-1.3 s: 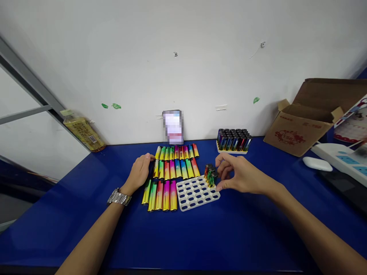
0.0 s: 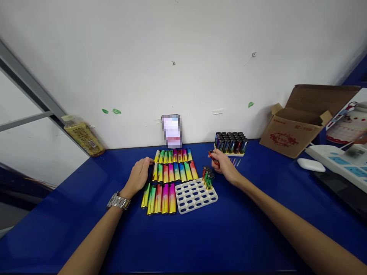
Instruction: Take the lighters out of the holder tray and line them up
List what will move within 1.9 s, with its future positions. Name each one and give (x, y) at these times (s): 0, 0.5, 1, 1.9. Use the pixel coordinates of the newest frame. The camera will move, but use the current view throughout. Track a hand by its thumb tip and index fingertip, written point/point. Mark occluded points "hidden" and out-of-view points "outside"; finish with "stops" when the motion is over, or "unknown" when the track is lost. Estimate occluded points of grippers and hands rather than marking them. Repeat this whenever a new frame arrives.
red and gold lighter: (212, 156) (219, 161) (218, 162) (223, 187)
left hand: (148, 158)/(155, 163) (148, 158)/(155, 163) (148, 158)/(155, 163) (185, 190)/(185, 186)
right hand: (212, 154)/(212, 160) (218, 152)/(220, 166) (217, 154)/(218, 167) (224, 190)/(220, 184)

